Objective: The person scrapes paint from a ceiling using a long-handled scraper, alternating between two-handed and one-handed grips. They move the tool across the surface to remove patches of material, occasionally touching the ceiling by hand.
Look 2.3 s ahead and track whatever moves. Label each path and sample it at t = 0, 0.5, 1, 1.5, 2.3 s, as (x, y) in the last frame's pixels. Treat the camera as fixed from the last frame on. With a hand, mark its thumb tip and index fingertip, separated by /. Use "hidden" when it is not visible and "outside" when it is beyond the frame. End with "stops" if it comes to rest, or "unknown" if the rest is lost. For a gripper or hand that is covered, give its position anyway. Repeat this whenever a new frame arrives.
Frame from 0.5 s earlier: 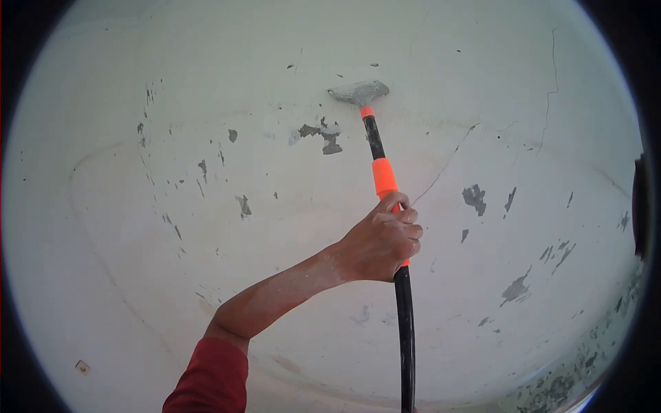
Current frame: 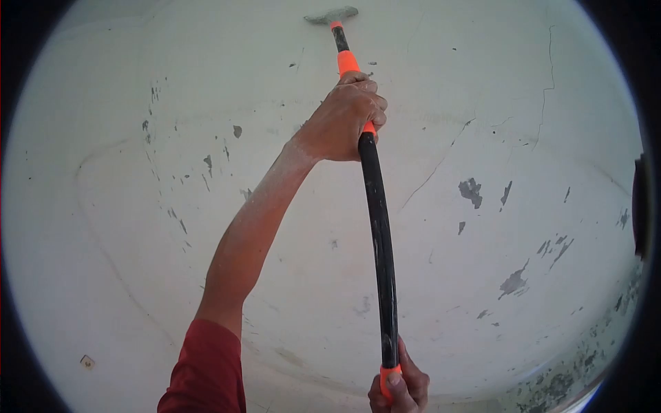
long-handled black and orange scraper: (368, 147) (413, 241) (407, 120) (540, 145) (545, 160)
left hand: (366, 143)/(360, 137) (410, 222)/(403, 221) (403, 109)/(395, 107) (496, 135)/(494, 130) (518, 151)/(514, 143)
right hand: (395, 371)/(389, 337) (429, 412)/(425, 388) (519, 346)/(498, 342) unknown

